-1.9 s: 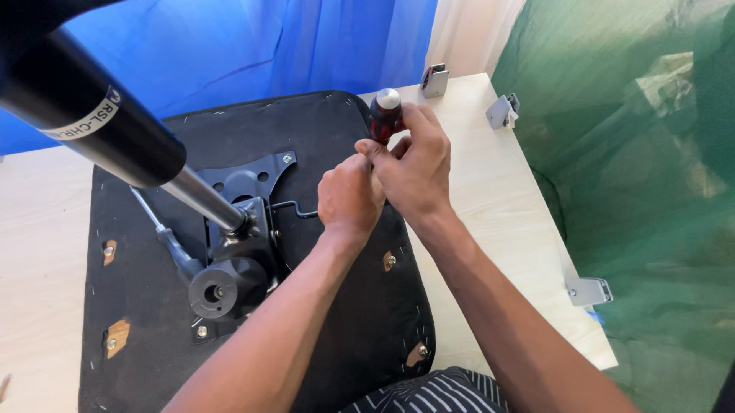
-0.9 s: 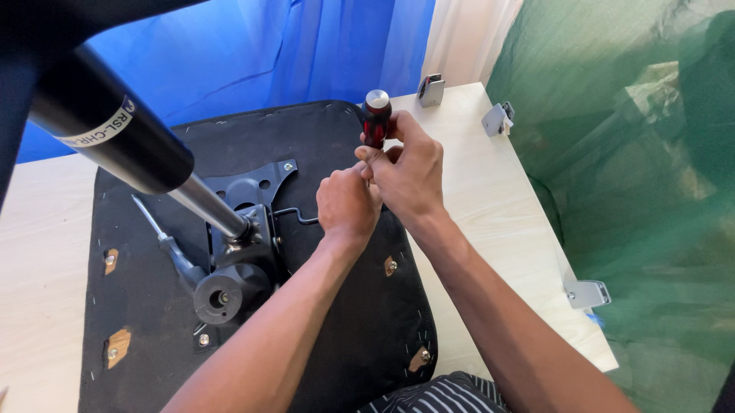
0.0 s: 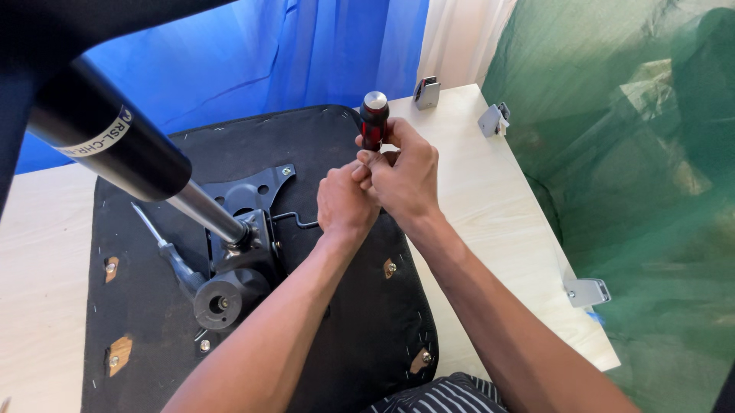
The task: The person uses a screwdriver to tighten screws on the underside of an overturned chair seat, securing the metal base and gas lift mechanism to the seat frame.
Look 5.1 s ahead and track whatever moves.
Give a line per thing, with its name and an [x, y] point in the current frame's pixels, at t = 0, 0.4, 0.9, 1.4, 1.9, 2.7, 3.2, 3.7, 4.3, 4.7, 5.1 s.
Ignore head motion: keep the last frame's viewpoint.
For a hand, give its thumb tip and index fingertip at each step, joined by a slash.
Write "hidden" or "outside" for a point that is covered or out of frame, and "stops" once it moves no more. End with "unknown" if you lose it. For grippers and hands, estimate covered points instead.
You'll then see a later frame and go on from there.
red and black screwdriver: [372, 134] [371, 136] [373, 139] [368, 132] [366, 139] [376, 142] [373, 138] [383, 143] [378, 142] [375, 141] [392, 140]
left hand: [369, 176]/[369, 185] [375, 174]/[371, 186] [378, 175]/[370, 185] [378, 185]/[375, 178] [385, 171]/[379, 171] [373, 179]/[370, 180] [373, 182]/[373, 181] [380, 179]/[373, 180] [374, 182]/[374, 167] [378, 180]/[375, 182] [375, 183]/[379, 180]
right hand: [368, 151]/[369, 138] [344, 148]/[381, 129] [349, 156]/[386, 142] [368, 149]/[368, 131] [350, 151]/[376, 139] [351, 153]/[383, 142] [370, 158]/[361, 123] [359, 159]/[386, 139] [363, 158]/[376, 134] [364, 159]/[367, 140] [361, 151]/[384, 146]

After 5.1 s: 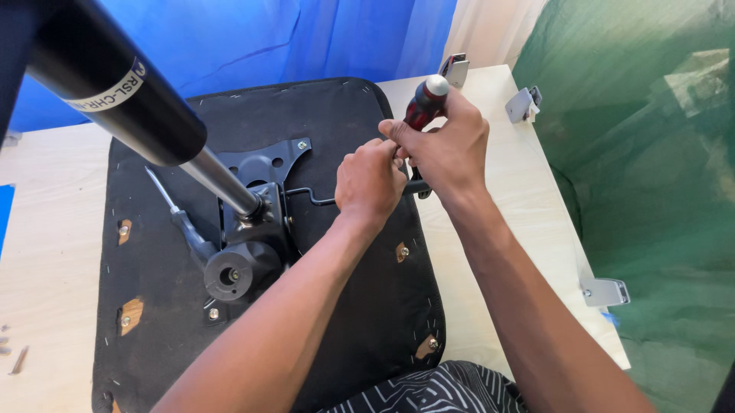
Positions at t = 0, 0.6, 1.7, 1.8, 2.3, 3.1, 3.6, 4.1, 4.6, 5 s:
red and black screwdriver: [419, 116] [416, 110] [408, 109] [407, 114] [414, 113] [404, 114] [403, 118] [409, 126] [401, 123] [398, 120]
right hand: [385, 126]/[410, 121] [395, 123]/[411, 114] [392, 128]/[398, 106] [383, 129]/[404, 108] [393, 125]/[400, 108] [389, 131]/[396, 120] [388, 137]/[392, 117] [377, 133]/[411, 121] [376, 132]/[399, 118] [385, 140]/[386, 115]

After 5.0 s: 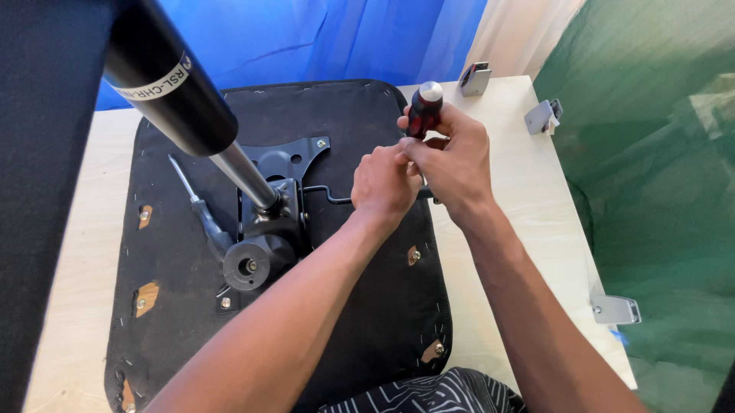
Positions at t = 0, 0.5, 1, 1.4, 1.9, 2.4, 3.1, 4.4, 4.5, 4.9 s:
red and black screwdriver: [419, 123] [420, 125] [435, 123] [424, 118] [425, 123] [422, 124] [433, 127] [425, 122] [433, 124] [416, 117]
right hand: [406, 142]/[407, 118] [396, 143]/[419, 121] [408, 137]/[435, 126] [418, 138]/[428, 119] [400, 138]/[424, 114] [406, 138]/[418, 124] [410, 140]/[428, 125] [406, 137]/[431, 118] [405, 130]/[439, 115] [410, 142]/[417, 117]

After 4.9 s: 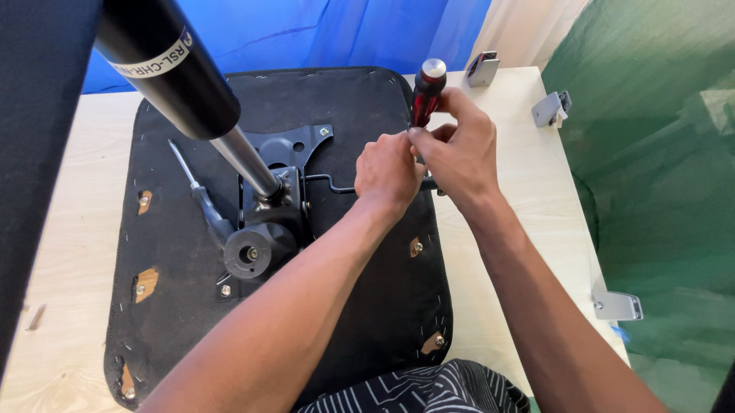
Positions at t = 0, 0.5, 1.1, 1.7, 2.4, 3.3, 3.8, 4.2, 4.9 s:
red and black screwdriver: [423, 106] [435, 112] [429, 113] [428, 109] [427, 110] [438, 112] [437, 115] [440, 116] [446, 107]
left hand: [419, 164]/[416, 152] [421, 156]/[412, 155] [414, 161]/[412, 160] [416, 166]/[415, 157] [414, 150]/[416, 152] [417, 151]/[416, 153] [415, 158]/[418, 158] [428, 141]/[417, 156] [409, 159]/[409, 154]
right hand: [416, 131]/[424, 105] [411, 131]/[432, 117] [404, 126]/[430, 113] [420, 127]/[428, 111] [412, 125]/[421, 112] [406, 114]/[441, 112] [421, 133]/[424, 116] [420, 128]/[441, 118] [417, 108]/[451, 96]

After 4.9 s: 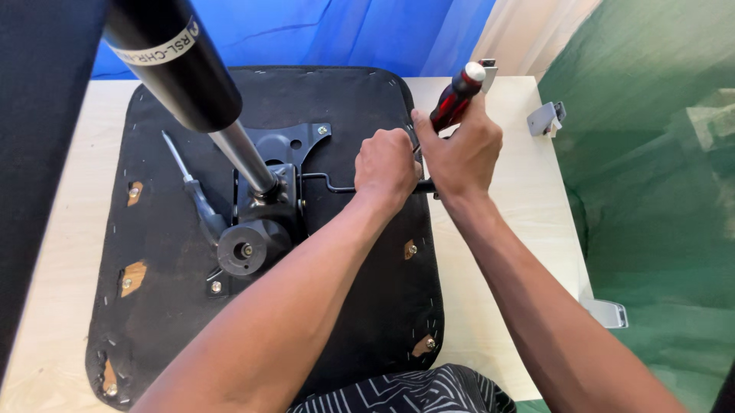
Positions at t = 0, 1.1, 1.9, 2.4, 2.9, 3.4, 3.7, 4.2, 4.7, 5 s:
red and black screwdriver: [446, 111] [427, 111] [430, 117] [426, 119] [425, 120] [426, 119] [439, 119] [435, 121] [393, 206] [373, 230]
left hand: [407, 162]/[406, 157] [407, 161]/[407, 152] [409, 156]/[409, 152] [406, 159]/[412, 151] [410, 160]/[412, 159] [402, 164]/[408, 152] [378, 138]/[389, 124] [379, 127]/[388, 124] [366, 133]/[363, 141] [373, 168]/[366, 173]
right hand: [417, 111]/[451, 102] [427, 127]/[426, 106] [425, 126]/[436, 117] [410, 128]/[429, 104] [443, 116]/[423, 94] [432, 122]/[433, 94] [432, 111]/[454, 80] [438, 106]/[475, 85] [390, 234]/[416, 204] [370, 265]/[376, 275]

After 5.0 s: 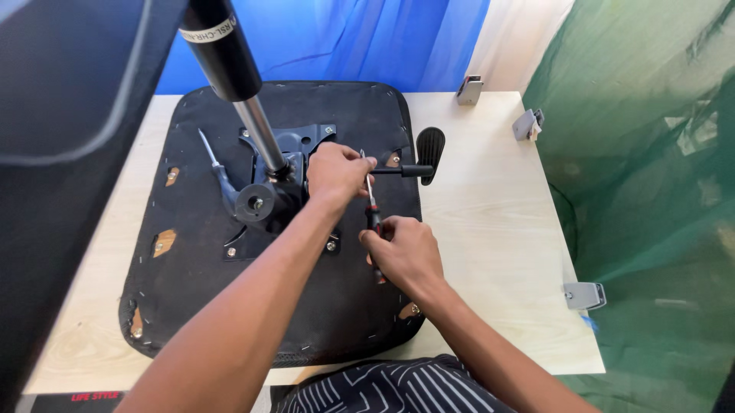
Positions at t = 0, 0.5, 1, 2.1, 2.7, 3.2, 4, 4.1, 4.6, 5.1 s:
red and black screwdriver: [373, 218] [346, 276] hidden [337, 219] [344, 223] [350, 226] stops
black-handled screwdriver: [220, 173] [220, 173] [220, 173] [212, 190] [435, 148] [440, 183] [428, 189] [426, 187] [426, 188] [420, 189]
left hand: [371, 160]/[366, 165] [356, 199]/[357, 188] [319, 196]/[329, 190] [224, 216]/[231, 195] [440, 176]/[447, 127] [410, 230]/[404, 218] [408, 223]/[407, 220] [412, 224]/[407, 220] [419, 221]/[406, 219] [415, 219]/[404, 230]
right hand: [366, 234]/[372, 246] [335, 240]/[357, 243] [319, 229]/[343, 223] [335, 223]/[341, 207] [429, 170]/[441, 131] [464, 171]/[458, 140] [420, 181]/[449, 144] [419, 174]/[441, 144] [414, 177]/[433, 145] [420, 189]/[399, 145]

